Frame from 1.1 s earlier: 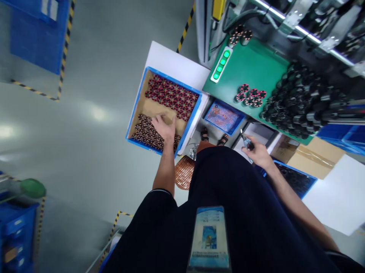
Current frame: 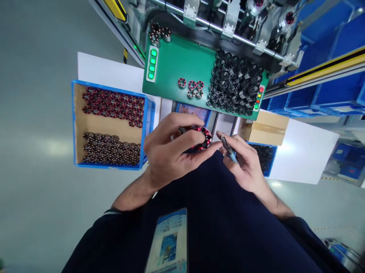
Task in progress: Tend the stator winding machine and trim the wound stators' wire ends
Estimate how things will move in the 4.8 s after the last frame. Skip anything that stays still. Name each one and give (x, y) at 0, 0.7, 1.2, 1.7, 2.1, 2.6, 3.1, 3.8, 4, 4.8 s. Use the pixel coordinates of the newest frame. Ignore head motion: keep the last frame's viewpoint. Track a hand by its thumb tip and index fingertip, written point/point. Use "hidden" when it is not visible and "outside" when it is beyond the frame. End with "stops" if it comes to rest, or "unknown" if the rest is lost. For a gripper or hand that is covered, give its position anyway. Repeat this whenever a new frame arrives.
blue-handled wire cutters: (228, 148) (219, 148) (213, 135) (227, 140) (225, 140) (201, 130) (204, 126) (212, 136) (215, 140) (224, 152)
red wound stator: (200, 139) (194, 144) (193, 126) (210, 130) (205, 130) (135, 130) hidden hidden hidden hidden
red wound stator: (182, 83) (182, 83) (182, 83) (182, 83) (182, 83) (182, 83) (182, 83) (180, 83) (182, 92) (195, 143)
left hand: (219, 142)/(205, 145) (206, 142)/(199, 145) (199, 127)/(194, 129) (218, 131)/(212, 131) (211, 129)/(208, 130) (144, 124)/(143, 129) unknown
right hand: (225, 157)/(216, 133) (216, 153)/(205, 139) (212, 142)/(209, 125) (220, 143)/(219, 123) (218, 143)/(218, 124) (199, 137)/(197, 127) (202, 133)/(201, 123) (209, 143)/(208, 132) (211, 146)/(209, 131) (221, 159)/(211, 137)

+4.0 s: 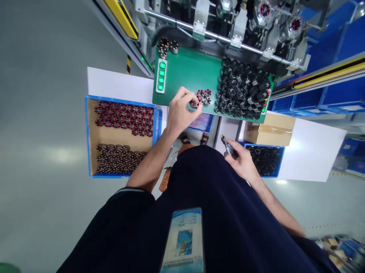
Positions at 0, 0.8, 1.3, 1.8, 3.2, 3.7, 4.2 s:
blue-handled wire cutters: (228, 147) (246, 164) (224, 152) (230, 149) (236, 151) (211, 134) (213, 135)
red wound stator: (194, 102) (223, 162) (205, 149) (217, 142) (222, 147) (136, 136) (125, 135)
left hand: (199, 104)/(197, 106) (237, 158)/(228, 167) (215, 147)/(207, 152) (222, 145)/(214, 143) (230, 147)/(219, 144) (142, 135)/(138, 136) (131, 132)/(126, 133)
right hand: (225, 153)/(221, 139) (241, 170)/(234, 152) (220, 155)/(213, 145) (228, 152)/(225, 135) (227, 154)/(225, 137) (209, 142)/(209, 130) (208, 140)/(210, 130)

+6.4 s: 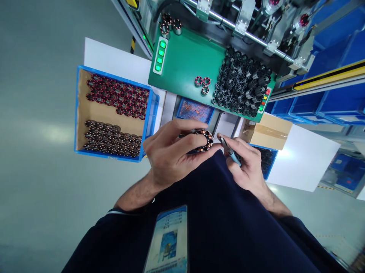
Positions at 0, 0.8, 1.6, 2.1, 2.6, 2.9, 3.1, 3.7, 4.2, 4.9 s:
blue-handled wire cutters: (229, 151) (222, 138) (216, 132) (209, 132) (203, 132) (216, 138) (227, 144) (240, 146) (234, 148) (214, 133)
copper wound stator: (202, 140) (203, 122) (196, 119) (124, 132) hidden hidden hidden hidden hidden hidden
copper wound stator: (205, 90) (205, 90) (205, 90) (205, 90) (205, 90) (205, 91) (205, 90) (217, 131) (205, 139) (192, 130)
left hand: (220, 142)/(207, 144) (209, 125)/(202, 125) (201, 117)/(195, 123) (126, 128)/(125, 131) (154, 111)/(147, 115) (207, 98)/(207, 92) (209, 94)/(206, 92) (237, 134)/(221, 136) (222, 140)/(210, 143) (194, 130)/(190, 132)
right hand: (230, 159)/(216, 136) (218, 143)/(218, 120) (212, 138)/(208, 119) (207, 138)/(203, 126) (201, 140)/(197, 124) (214, 146)/(211, 131) (223, 151)/(221, 136) (236, 155)/(232, 129) (233, 156)/(220, 133) (211, 140)/(205, 125)

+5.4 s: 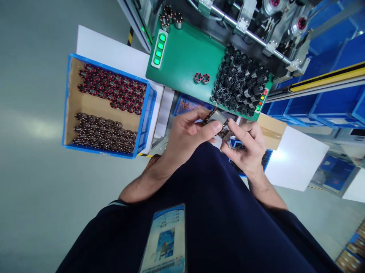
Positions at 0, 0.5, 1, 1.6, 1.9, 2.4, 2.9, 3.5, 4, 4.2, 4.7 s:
blue-handled wire cutters: (229, 137) (217, 131) (208, 131) (205, 129) (220, 134) (226, 135) (229, 135) (220, 140) (210, 128) (219, 132) (229, 132)
copper wound stator: (216, 121) (200, 116) (125, 125) hidden hidden hidden hidden hidden hidden hidden hidden
red wound stator: (198, 77) (198, 77) (198, 77) (198, 77) (198, 78) (198, 93) (200, 120) (192, 128) (187, 115) (202, 109) (215, 109)
left hand: (225, 125)/(220, 123) (203, 113)/(201, 118) (130, 124)/(129, 125) (157, 102)/(148, 98) (197, 87)/(200, 79) (202, 95)/(201, 96) (220, 125)/(202, 127) (207, 129)/(195, 134) (191, 115)/(187, 119) (208, 109)/(203, 113) (222, 109)/(216, 114)
right hand: (221, 139)/(223, 121) (213, 137)/(209, 121) (207, 136)/(203, 125) (204, 136)/(201, 123) (217, 140)/(216, 127) (224, 143)/(221, 126) (226, 146)/(218, 116) (218, 148)/(206, 128) (207, 135)/(204, 118) (213, 136)/(214, 117) (221, 134)/(224, 113)

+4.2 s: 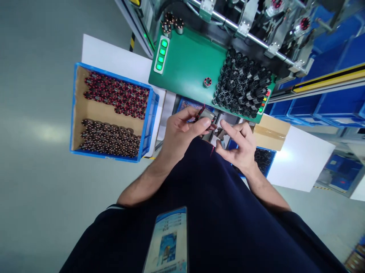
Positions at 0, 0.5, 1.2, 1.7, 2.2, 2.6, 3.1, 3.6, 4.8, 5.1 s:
blue-handled wire cutters: (222, 137) (233, 138) (217, 127) (211, 131) (208, 130) (222, 139) (239, 143) (237, 143) (216, 136) (228, 137)
red wound stator: (206, 118) (220, 119) (190, 115) (102, 114) hidden hidden hidden hidden hidden hidden
red wound stator: (208, 82) (208, 82) (208, 82) (208, 82) (208, 82) (208, 82) (216, 109) (213, 132) (195, 120) (215, 122)
left hand: (212, 118)/(207, 120) (227, 119)/(220, 121) (192, 110)/(189, 118) (111, 115)/(108, 113) unknown
right hand: (217, 141)/(217, 122) (225, 139)/(227, 119) (214, 135)/(211, 118) (208, 136)/(205, 126) (205, 137)/(204, 125) (219, 144)/(218, 131) (234, 149)/(234, 125) (233, 152)/(228, 125) (213, 140)/(211, 121) (219, 141)/(223, 117)

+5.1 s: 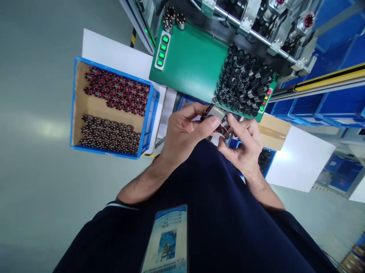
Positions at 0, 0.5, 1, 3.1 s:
blue-handled wire cutters: (228, 134) (233, 135) (206, 124) (204, 124)
red wound stator: (214, 117) (220, 118) (171, 121) hidden
left hand: (225, 118)/(216, 119) (229, 120)/(220, 121) (166, 112)/(169, 120) (136, 87)/(127, 82)
right hand: (219, 138)/(224, 113) (223, 139)/(224, 118) (204, 131)/(201, 121) (203, 131)/(203, 126)

